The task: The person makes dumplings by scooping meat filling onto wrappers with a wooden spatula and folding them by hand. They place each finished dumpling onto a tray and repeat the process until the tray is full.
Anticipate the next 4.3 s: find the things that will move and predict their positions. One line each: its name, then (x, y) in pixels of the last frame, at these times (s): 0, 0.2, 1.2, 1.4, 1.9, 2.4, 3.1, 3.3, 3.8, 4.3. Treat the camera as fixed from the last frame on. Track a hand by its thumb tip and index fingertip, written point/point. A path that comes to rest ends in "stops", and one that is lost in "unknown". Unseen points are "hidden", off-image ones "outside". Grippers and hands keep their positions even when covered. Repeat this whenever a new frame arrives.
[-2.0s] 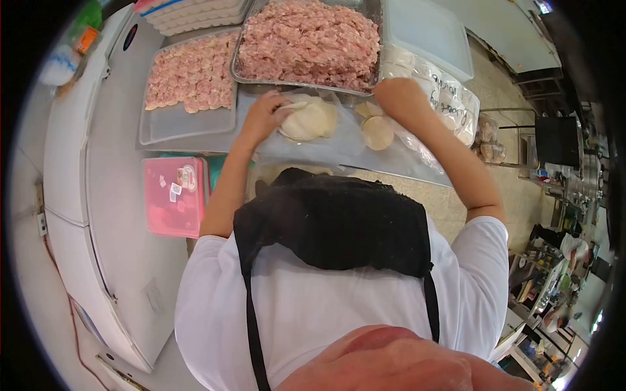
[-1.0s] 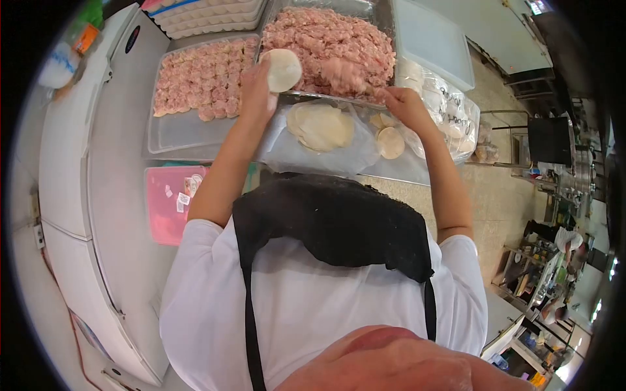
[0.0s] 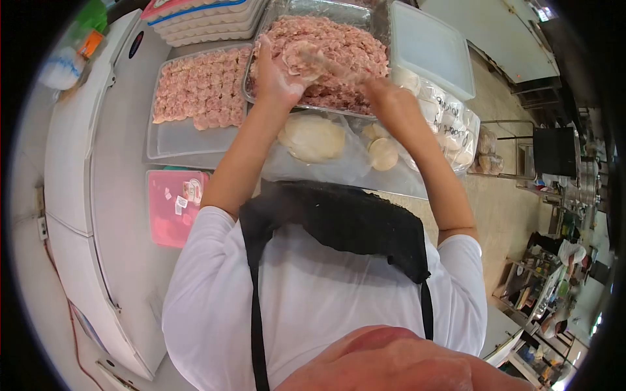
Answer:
wooden spatula: (342, 70) (356, 72) (386, 95) (375, 111) (356, 98) (309, 87) (334, 77) (342, 77) (387, 58) (368, 75)
round dumpling wrapper: (302, 62) (301, 64) (312, 40) stops
round wrapper made into a dumpling: hidden hidden (316, 134) (308, 132) (284, 118) (274, 131) (294, 60) (306, 63) (345, 60) (326, 68)
left hand: (263, 38)/(302, 39) (267, 35)/(303, 34) (312, 138)/(310, 129) (306, 133)/(304, 125) (277, 110)/(282, 105) (271, 120)/(279, 114) (256, 39)/(287, 34) (269, 40)/(301, 36) (345, 49)/(338, 33) (345, 83)/(334, 63)
right hand: (372, 91)/(373, 84) (389, 93)/(393, 89) (395, 97)/(405, 102) (392, 115)/(407, 116) (372, 100)/(376, 99) (319, 86)/(332, 86) (351, 91)/(354, 88) (367, 98)/(368, 94) (415, 86)/(404, 82) (401, 94)/(397, 82)

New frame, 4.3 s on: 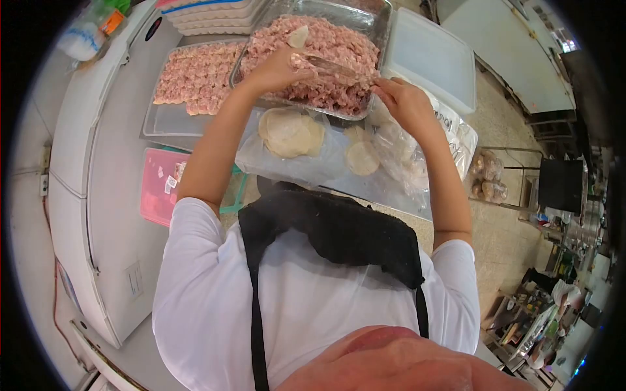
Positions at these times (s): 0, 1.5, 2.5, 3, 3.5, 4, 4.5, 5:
wooden spatula: (340, 70) (277, 107) (313, 39) (350, 50) (353, 43) (321, 59) (294, 76) (279, 68)
round wrapper made into a dumpling: (300, 63) (195, 109) (223, 117) stops
round wrapper made into a dumpling: hidden hidden hidden (290, 128) (272, 111) (209, 102) (241, 69) (251, 58)
left hand: (316, 78)/(312, 59) (197, 123)/(197, 103) (220, 120)/(217, 100) (286, 136)/(289, 122) (261, 109)/(265, 103) (197, 94)/(206, 87) (228, 59)/(242, 56) (215, 42)/(249, 38)
right hand: (374, 91)/(372, 79) (290, 139)/(290, 129) (339, 57)/(339, 50) (383, 47)/(381, 48) (365, 46)/(371, 43) (269, 76)/(277, 76) (302, 87)/(306, 90) (304, 82)/(311, 77)

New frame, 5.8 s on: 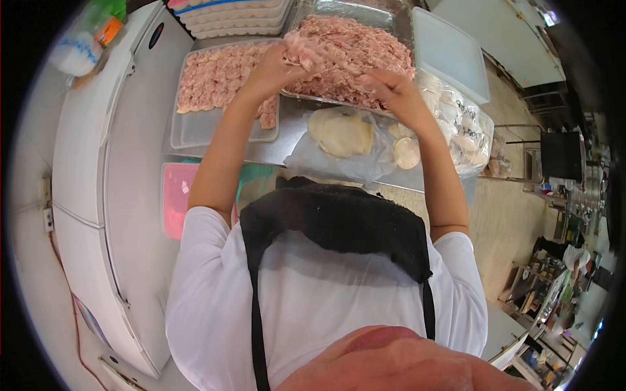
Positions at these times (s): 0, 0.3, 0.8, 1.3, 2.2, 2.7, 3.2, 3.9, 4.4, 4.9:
wooden spatula: (340, 68) (358, 81) (383, 75) (395, 80) (310, 91) (319, 110) (386, 128) (403, 114) (402, 113) (391, 107)
round wrapper made into a dumpling: (302, 54) (323, 59) (339, 61) (356, 69) (262, 93) (194, 115) (219, 111) stops
round wrapper made into a dumpling: hidden hidden hidden hidden hidden hidden hidden (346, 129) (340, 117) (286, 94)
left hand: (315, 74)/(308, 51) (332, 82)/(325, 65) (349, 72)/(338, 55) (369, 83)/(360, 59) (283, 113)/(277, 85) (201, 126)/(197, 105) (226, 116)/(211, 93) (352, 146)/(355, 130) (327, 111)/(327, 113) (272, 88)/(276, 80)
right hand: (367, 81)/(362, 80) (392, 95)/(385, 87) (404, 93)/(405, 87) (423, 96)/(420, 87) (356, 105)/(360, 92) (335, 132)/(338, 121) (394, 159)/(387, 154) (411, 119)/(418, 120) (410, 116)/(417, 118) (396, 112)/(406, 118)

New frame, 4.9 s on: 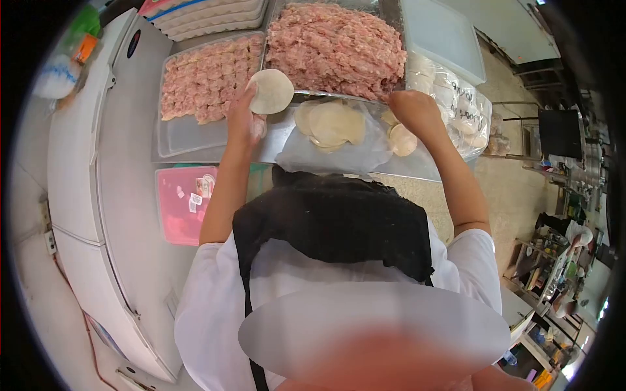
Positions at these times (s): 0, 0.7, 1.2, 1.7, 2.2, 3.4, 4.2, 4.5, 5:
wooden spatula: (383, 95) (343, 67) (379, 46) (385, 73) (384, 68) (245, 96) (356, 94) (387, 95) (400, 100)
round wrapper made into a dumpling: (270, 91) (295, 53) (326, 37) (355, 62) (346, 50) (213, 95) (186, 116) (192, 120) (192, 120)
left hand: (254, 87)/(258, 77) (254, 33)/(291, 27) (311, 11)/(327, 14) (366, 82)/(371, 53) (353, 67)/(340, 42) (230, 109)/(224, 79) (197, 123)/(176, 105) (197, 120)/(182, 103) (328, 123)/(326, 112)
right hand: (389, 99)/(400, 106) (371, 82)/(372, 72) (416, 70)/(411, 61) (416, 91)/(407, 79) (416, 83)/(413, 76) (291, 108)/(293, 91) (372, 131)/(371, 121) (411, 105)/(423, 108) (418, 102)/(426, 104)

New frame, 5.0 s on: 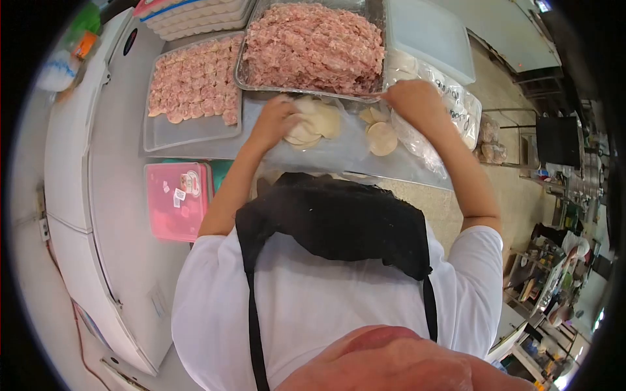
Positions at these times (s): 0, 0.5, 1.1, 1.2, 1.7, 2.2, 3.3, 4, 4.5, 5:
wooden spatula: (372, 95) (362, 85) (355, 68) (343, 79) (338, 48) (329, 57) (324, 46) (338, 57) (345, 60) (312, 56)
round wrapper made into a dumpling: (302, 112) (292, 112) (248, 85) (243, 82) (247, 50) (277, 45) (260, 31) (288, 47) (315, 50) (274, 54)
left hand: (300, 120)/(299, 109) (284, 108)/(283, 105) (233, 82)/(234, 73) (230, 79)/(235, 71) (239, 43)/(251, 37) (238, 28)/(276, 22) (284, 45)/(282, 13) (311, 63)/(306, 48) (323, 66)/(322, 42) (301, 66)/(291, 35)
right hand: (390, 96)/(400, 98) (373, 92)/(378, 92) (364, 74)/(370, 74) (356, 83)/(364, 85) (348, 61)/(345, 62) (358, 72)/(361, 66) (368, 64)/(362, 56) (367, 77)/(367, 71) (387, 75)/(384, 67) (363, 78)/(356, 66)

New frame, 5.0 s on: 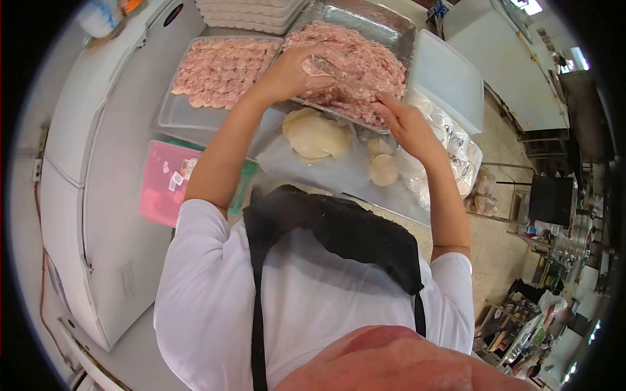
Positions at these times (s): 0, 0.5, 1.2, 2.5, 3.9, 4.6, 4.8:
wooden spatula: (344, 78) (333, 92) (354, 115) (359, 92) (364, 78) (362, 115) (381, 99)
round wrapper made into a dumpling: (315, 66) (159, 98) (184, 97) stops
round wrapper made into a dumpling: hidden hidden hidden (310, 100) (328, 67) (299, 54) (318, 71)
left hand: (333, 84)/(331, 54) (170, 103)/(165, 90) (193, 102)/(184, 80) (306, 90)/(313, 84) (297, 34)/(334, 41) (316, 63)/(302, 43) (329, 82)/(325, 52)
right hand: (385, 108)/(380, 96) (346, 120)/(343, 115) (373, 129)/(379, 133) (373, 100)/(367, 107) (388, 109)/(391, 106) (371, 118)/(377, 122) (401, 110)/(396, 112)

